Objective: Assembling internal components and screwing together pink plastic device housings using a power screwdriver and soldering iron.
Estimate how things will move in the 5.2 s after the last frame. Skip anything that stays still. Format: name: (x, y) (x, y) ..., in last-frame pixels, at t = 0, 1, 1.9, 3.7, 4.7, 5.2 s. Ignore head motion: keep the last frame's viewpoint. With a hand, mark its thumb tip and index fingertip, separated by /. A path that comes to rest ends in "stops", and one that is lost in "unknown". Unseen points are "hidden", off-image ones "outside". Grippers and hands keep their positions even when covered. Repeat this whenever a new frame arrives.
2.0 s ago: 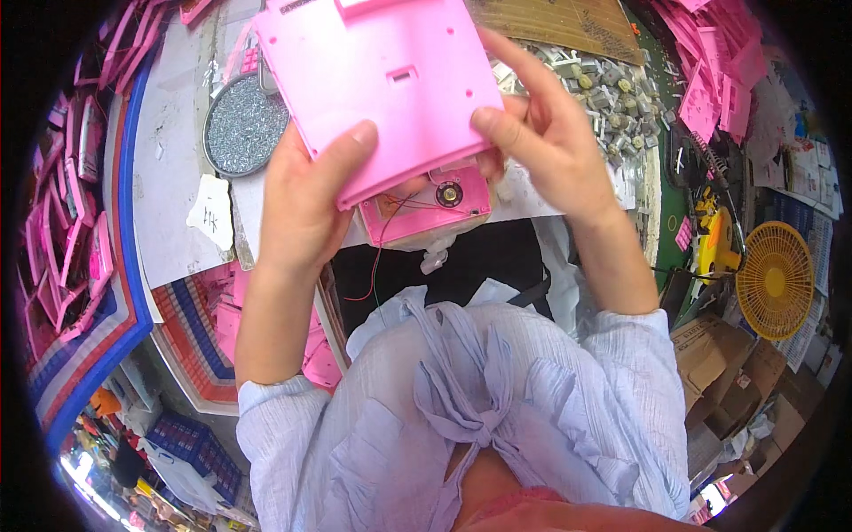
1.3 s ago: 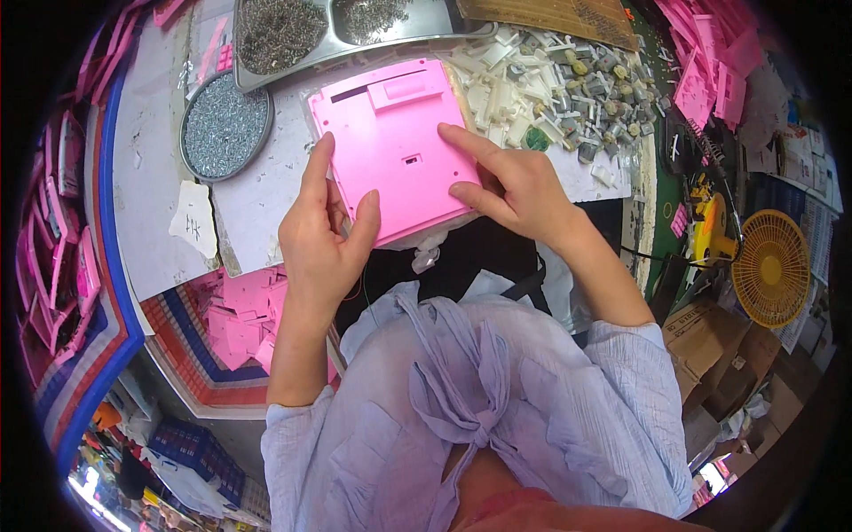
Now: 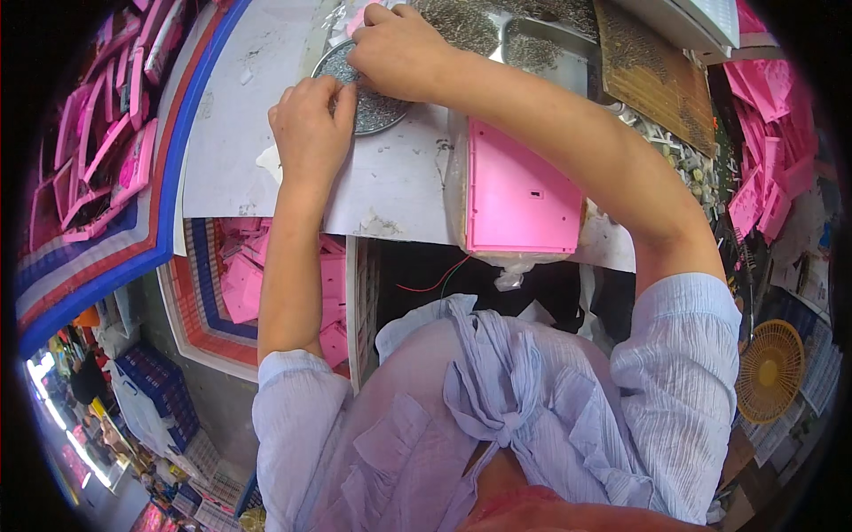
grey power screwdriver: hidden hidden hidden hidden (737, 203) (717, 193)
left hand: (355, 90)/(346, 96) (466, 117)/(436, 123) (362, 96)/(355, 96) (330, 88)/(319, 91) (536, 253)/(542, 227) (524, 248)/(529, 221)
right hand: (367, 69)/(370, 59) (568, 117)/(579, 109) (573, 185)/(580, 163) outside (740, 287)/(729, 226) (736, 276)/(724, 213)

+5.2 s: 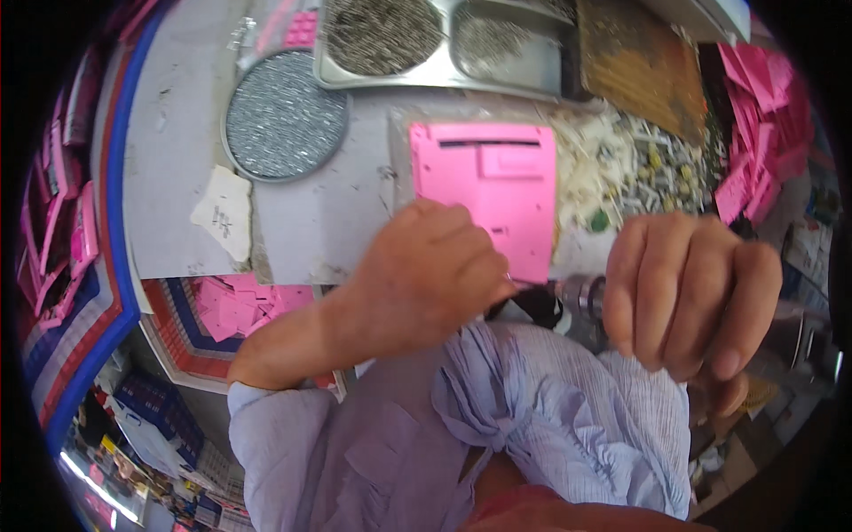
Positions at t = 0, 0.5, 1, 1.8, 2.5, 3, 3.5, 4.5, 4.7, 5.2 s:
grey power screwdriver: (719, 326) (712, 377) (675, 361) (696, 344) (706, 151) (707, 343) (620, 149) (594, 96) stops
left hand: (486, 295)/(490, 273) (484, 273)/(475, 271) (483, 251)/(474, 249) (485, 250)/(476, 246) (485, 254)/(476, 252) (477, 252)/(484, 243) (316, 127)/(298, 112) (309, 131)/(297, 137) (327, 142)/(314, 143) (390, 194)/(376, 189)
right hand: (704, 431)/(717, 369) (692, 429)/(700, 368) (612, 367)/(631, 338) (588, 331)/(609, 315) (609, 137)/(619, 135) (675, 440)/(673, 365) (568, 164)/(541, 119) (515, 89)/(471, 65) (515, 88)/(476, 67) (514, 96)/(476, 75)

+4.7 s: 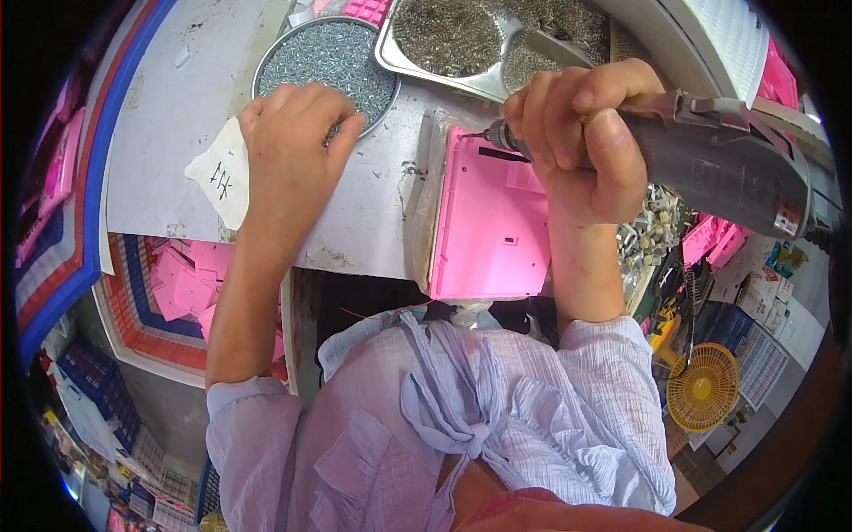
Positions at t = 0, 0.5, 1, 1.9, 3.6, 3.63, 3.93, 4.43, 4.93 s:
pink plastic back cover: (495, 218) (495, 218) (494, 217) (492, 219) (490, 222) (491, 222) (489, 230) stops
grey power screwdriver: (663, 149) (664, 153) (656, 139) (648, 157) (663, 162) (674, 186) (635, 179) (655, 408) (603, 458)
left hand: (361, 121)/(348, 118) (417, 187)/(406, 178) (453, 230)/(453, 222) (453, 229)/(452, 223) (454, 226)/(454, 214) (452, 225)/(455, 212) (462, 221)/(462, 206) (449, 254)/(446, 247) (444, 265)/(439, 270)
right hand: (613, 128)/(585, 101) (611, 134)/(583, 107) (592, 110)/(569, 98) (576, 131)/(565, 98) (525, 118)/(546, 128) (541, 134)/(560, 142) (489, 145)/(509, 145) (635, 436)/(621, 368) (581, 477)/(577, 410)

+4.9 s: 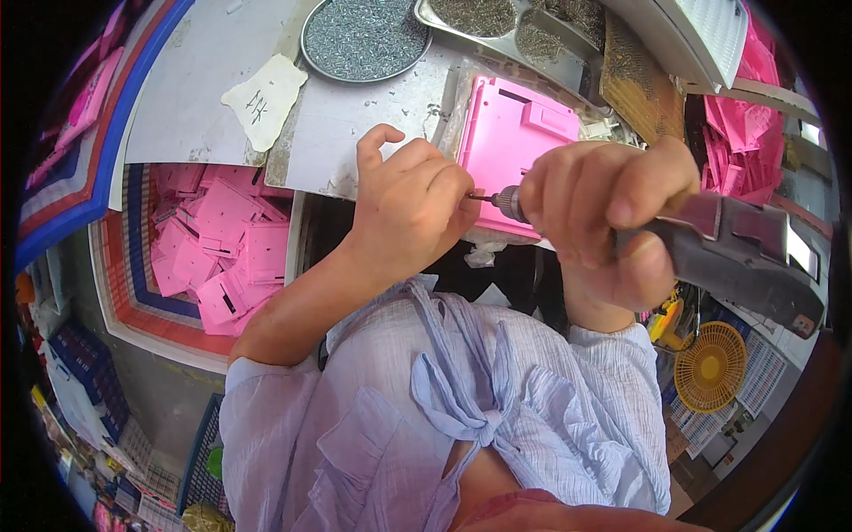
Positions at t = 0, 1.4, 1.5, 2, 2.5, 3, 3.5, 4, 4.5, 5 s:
pink plastic back cover: (515, 153) (515, 153) (515, 153) (518, 151) (531, 155) (528, 157) (502, 137) (186, 250) hidden hidden
grey power screwdriver: (672, 239) (660, 238) (660, 237) (588, 305) (697, 221) (694, 243) (738, 264) (712, 177) (720, 178) (714, 124)
left hand: (465, 192)/(462, 191) (457, 205)/(458, 196) (457, 208)/(460, 197) (442, 211)/(487, 187) (510, 191)/(539, 172) (501, 191)/(534, 172) (440, 110)/(425, 74) (183, 242)/(169, 256) unknown
right hand: (660, 263)/(630, 201) (593, 260)/(582, 197) (597, 271)/(589, 209) (467, 266)/(492, 254) (674, 188)/(674, 173) (665, 195)/(655, 200) (745, 261)/(742, 237) (703, 161)/(695, 145) (718, 172)/(711, 130) (707, 134)/(737, 118)

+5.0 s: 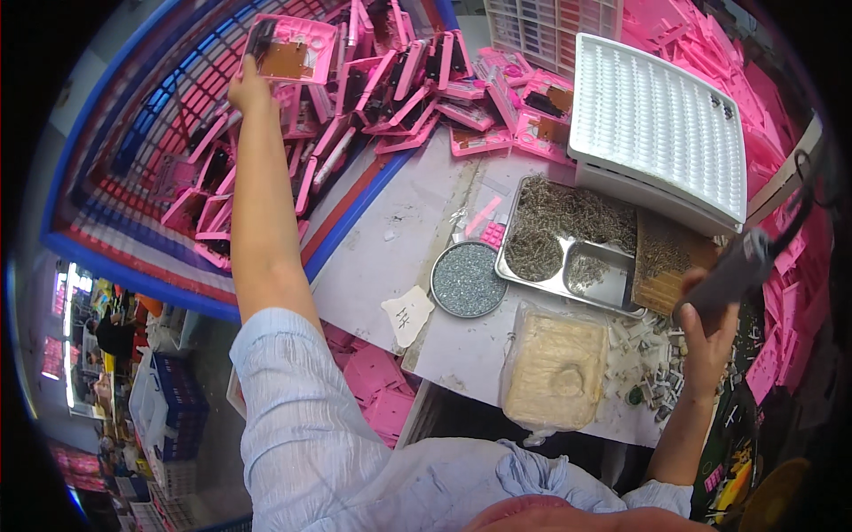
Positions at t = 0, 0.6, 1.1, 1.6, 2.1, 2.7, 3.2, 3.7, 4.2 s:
grey power screwdriver: (726, 279) hidden hidden hidden hidden hidden (694, 153) stops
pink housing with circuit board: (290, 51) (551, 373) (556, 367) (559, 367) (561, 364) (556, 365) (555, 366) (548, 371) (547, 368)
left hand: (251, 56)/(256, 63) (508, 312)/(522, 320) (551, 316)/(536, 298) (559, 376)/(570, 357) (548, 428)/(571, 411) (494, 436)/(490, 433) (508, 420)/(511, 408) (499, 423)/(503, 412) (500, 422)/(503, 409)
right hand: (691, 306)/(727, 265) (590, 350)/(569, 329) (599, 354)/(613, 326) (601, 367)/(609, 339) (535, 501)/(523, 492) (517, 423)/(520, 401) (552, 417)/(559, 400) (720, 100)/(720, 96) (723, 88)/(722, 89)

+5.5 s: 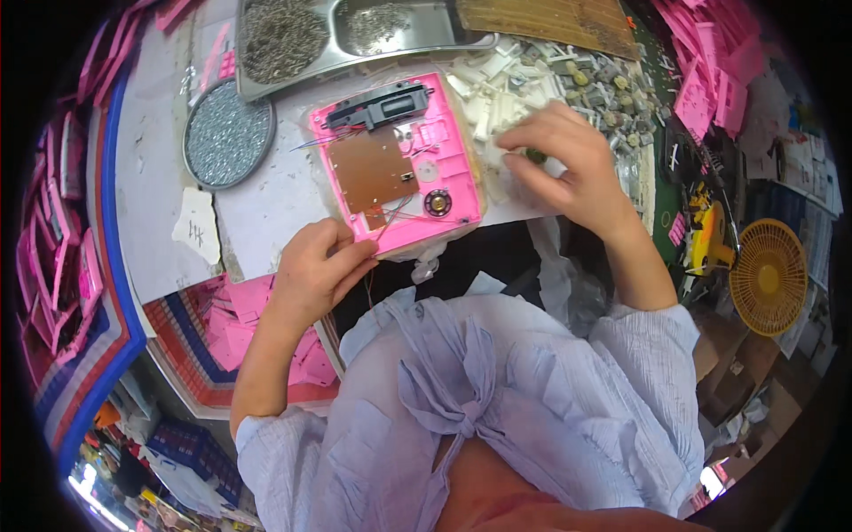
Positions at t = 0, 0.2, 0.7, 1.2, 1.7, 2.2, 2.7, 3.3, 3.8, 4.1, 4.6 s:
pink housing with circuit board: (395, 162) (395, 164) (415, 164) (396, 165) (395, 164) (393, 165) (405, 162) (413, 157) (403, 156) stops
small white plastic piece: hidden (497, 188) (526, 187) (446, 168) (435, 167) (430, 170) (449, 166) stops
small grey plastic plunger: hidden hidden hidden hidden hidden hidden hidden (512, 83) (500, 170) (530, 197) (560, 158)
left hand: (368, 266)/(368, 248) (369, 273)/(370, 250) (390, 138)/(392, 126) (379, 185)/(378, 177) (388, 187)/(384, 179) (386, 183)/(383, 177) (420, 164)/(413, 154) (433, 150)/(426, 148) (490, 191)/(491, 153) (511, 197)/(518, 173) (490, 23)/(482, 16)
right hand: (497, 178)/(493, 154) (497, 204)/(505, 185) (527, 205)/(532, 180) (481, 179)/(465, 161) (477, 183)/(458, 164) (465, 183)/(445, 164) (547, 135)/(539, 109) (515, 89)/(524, 68) (508, 193)/(506, 150) (548, 203)/(544, 190) (570, 165)/(585, 163)

